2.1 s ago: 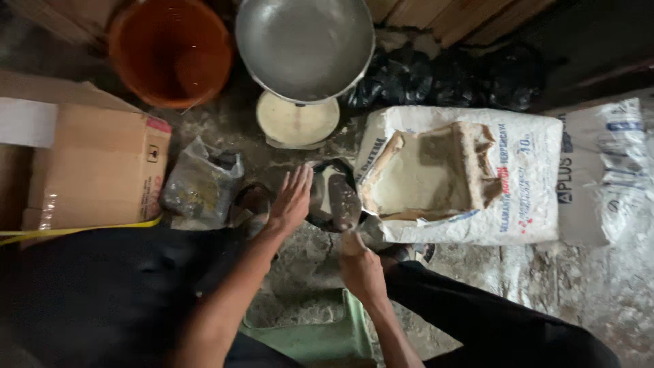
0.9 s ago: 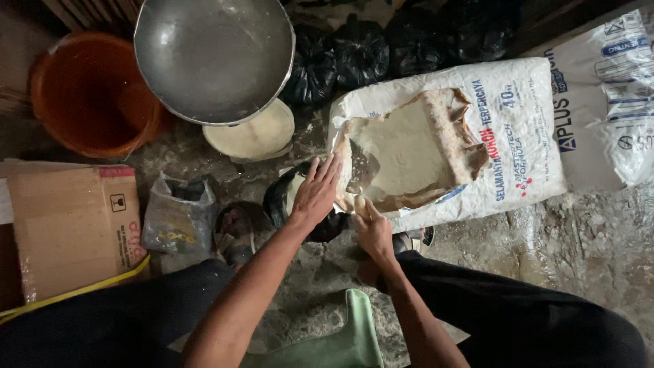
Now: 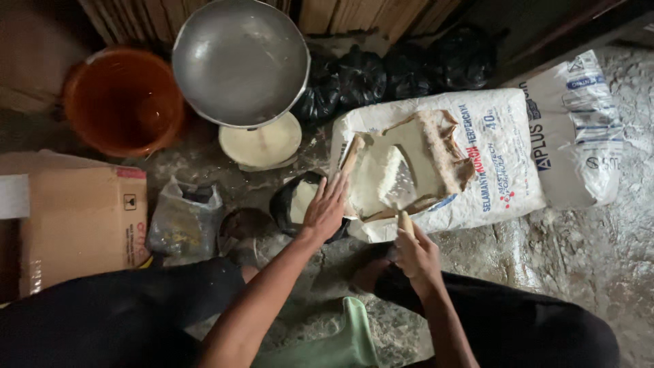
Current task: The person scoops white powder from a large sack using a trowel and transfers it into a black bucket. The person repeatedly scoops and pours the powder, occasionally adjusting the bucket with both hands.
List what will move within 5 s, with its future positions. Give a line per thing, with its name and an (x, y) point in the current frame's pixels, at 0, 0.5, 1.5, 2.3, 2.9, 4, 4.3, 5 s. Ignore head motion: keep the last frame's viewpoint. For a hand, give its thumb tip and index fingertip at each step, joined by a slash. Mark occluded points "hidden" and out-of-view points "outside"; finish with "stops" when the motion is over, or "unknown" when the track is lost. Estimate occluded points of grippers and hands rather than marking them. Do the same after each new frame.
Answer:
metal trowel with wooden handle: (400, 191) (361, 235) (306, 220) (311, 226) (306, 224) (317, 227) (386, 226) (375, 174)
left hand: (344, 205)/(348, 182) (279, 213)/(274, 191) (279, 204)/(274, 197) (280, 214)/(275, 199) (280, 215)/(278, 197) (282, 201)/(279, 177) (320, 179)/(319, 155) (347, 195)/(348, 168)
right hand: (400, 232)/(406, 221) (378, 292)/(377, 265) (312, 254)/(322, 232) (321, 272)/(324, 246) (320, 269)/(315, 242) (329, 288)/(334, 257) (389, 288)/(399, 261) (364, 206)/(372, 198)

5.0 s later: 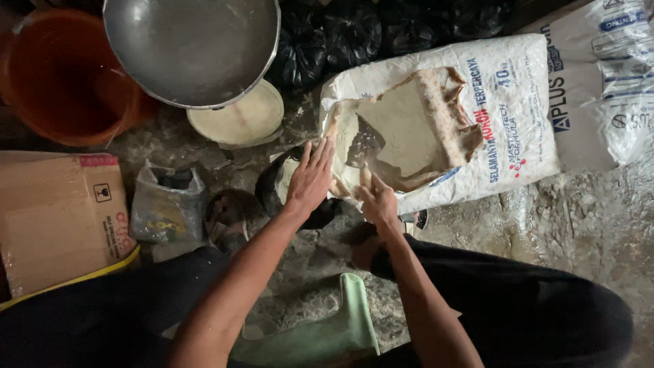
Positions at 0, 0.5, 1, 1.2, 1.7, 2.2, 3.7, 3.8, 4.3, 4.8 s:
metal trowel with wooden handle: (365, 151) (373, 164) (354, 221) (313, 234) (283, 210) (280, 218) (353, 179) stops
open black plastic bag of powder: (285, 185) (285, 185) (285, 185) (285, 185) (285, 185) (285, 185) (290, 188) (291, 188) (292, 187) (280, 202)
left hand: (333, 177)/(333, 147) (333, 179)/(333, 152) (276, 196)/(268, 171) (259, 205)/(248, 178) (259, 201)/(250, 178) (260, 206)/(254, 182) (266, 188)/(251, 172) (266, 191)/(257, 178) (264, 194)/(263, 170) (238, 224)/(242, 202)
right hand: (354, 189)/(362, 178) (384, 199)/(379, 189) (372, 282)/(370, 253) (339, 291)/(341, 257) (302, 254)/(300, 244) (303, 271)/(298, 236) (314, 194)/(323, 190) (319, 191)/(324, 189) (322, 197)/(325, 186) (320, 202)/(315, 188)

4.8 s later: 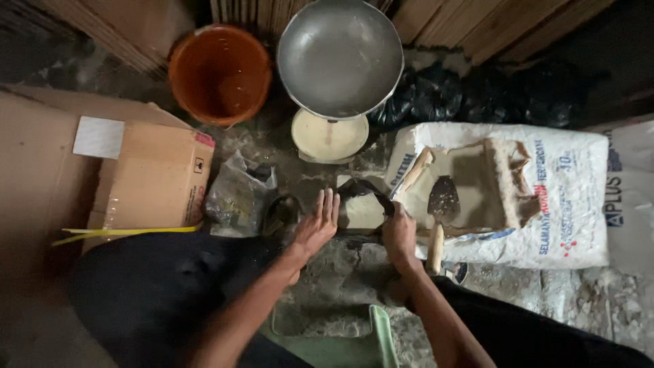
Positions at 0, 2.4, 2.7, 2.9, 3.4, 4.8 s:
open black plastic bag of powder: (363, 208) (350, 71) (350, 71) (346, 65) (358, 64) (359, 208)
left hand: (324, 215)/(337, 197) (319, 58)/(326, 40) (314, 51)/(319, 46) (312, 48)/(308, 32) (287, 68)/(295, 17) (343, 201)/(341, 179)

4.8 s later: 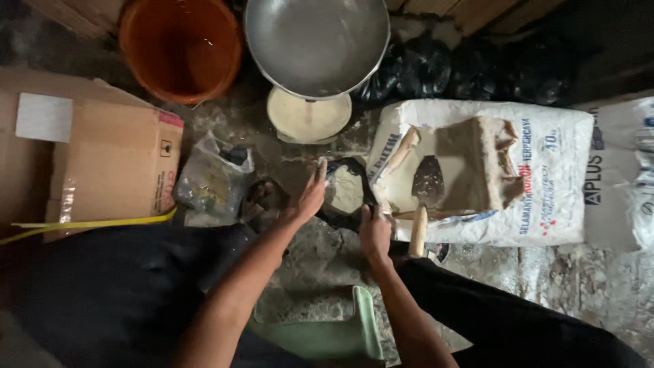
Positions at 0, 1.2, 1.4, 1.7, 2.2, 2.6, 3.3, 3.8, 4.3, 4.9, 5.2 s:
metal trowel with wooden handle: (425, 192) (467, 170) (432, 172) (428, 180) (431, 181) (464, 212) (349, 232) (330, 208) (325, 206) (334, 215) (336, 216)
left hand: (327, 185)/(325, 162) (384, 186)/(393, 168) (388, 188)/(395, 167) (385, 188)/(395, 167) (385, 190)/(395, 168) (382, 208)/(391, 184) (315, 195)/(316, 171) (312, 183)/(310, 174) (313, 186)/(311, 172) (307, 188)/(304, 173) (317, 188)/(310, 170)
right hand: (366, 208)/(371, 210) (442, 214)/(454, 195) (415, 218)/(427, 199) (406, 223)/(419, 206) (413, 227)/(429, 214) (444, 266)/(463, 248) (379, 292)/(384, 263) (365, 261)/(372, 235) (362, 256)/(359, 223) (369, 266)/(370, 234) (368, 270)/(371, 234)

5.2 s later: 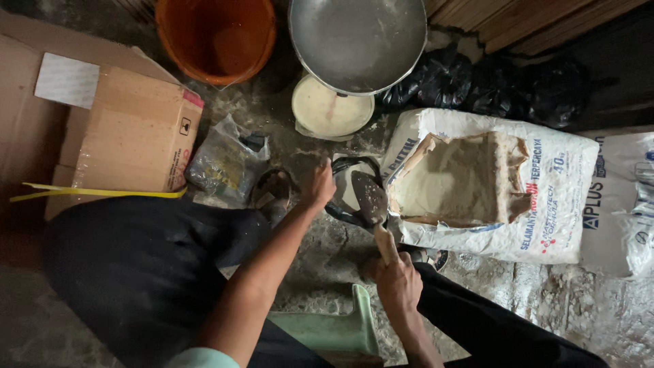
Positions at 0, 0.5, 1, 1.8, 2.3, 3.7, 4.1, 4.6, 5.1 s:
metal trowel with wooden handle: (372, 205) (372, 207) (377, 214) (473, 224) (455, 210) (426, 199) (425, 183) (425, 188) (433, 186)
left hand: (334, 180)/(329, 162) (346, 170)/(338, 155) (350, 202)/(346, 186) (412, 199)/(427, 183) (404, 176)/(414, 154) (407, 201)/(416, 161) (410, 197)/(417, 158) (403, 199)/(413, 159) (401, 199)/(411, 161)
right hand: (383, 265)/(389, 230) (384, 269)/(390, 236) (386, 277)/(393, 241) (461, 283)/(462, 279) (465, 253)/(472, 242) (450, 223)/(440, 233) (443, 202)/(431, 209) (451, 207)/(442, 216) (455, 214)/(442, 222)

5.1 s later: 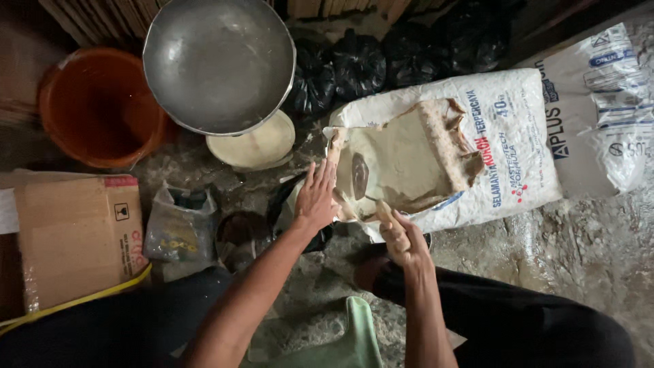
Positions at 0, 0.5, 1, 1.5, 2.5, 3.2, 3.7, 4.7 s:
metal trowel with wooden handle: (363, 185) (365, 196) (383, 218) (369, 195) (387, 214) (317, 250) (306, 244) (302, 234)
left hand: (340, 207)/(334, 167) (339, 206)/(334, 166) (341, 192)/(346, 165) (341, 194)/(340, 163) (340, 203)/(337, 174) (294, 250)/(273, 230) (290, 255)/(270, 219) (269, 223)/(275, 202)
right hand: (395, 204)/(384, 218) (402, 217)/(390, 224) (395, 249)/(401, 251) (372, 224)/(378, 221) (395, 260)/(402, 248) (344, 301)/(351, 278) (321, 280)/(318, 263) (324, 280)/(316, 255)

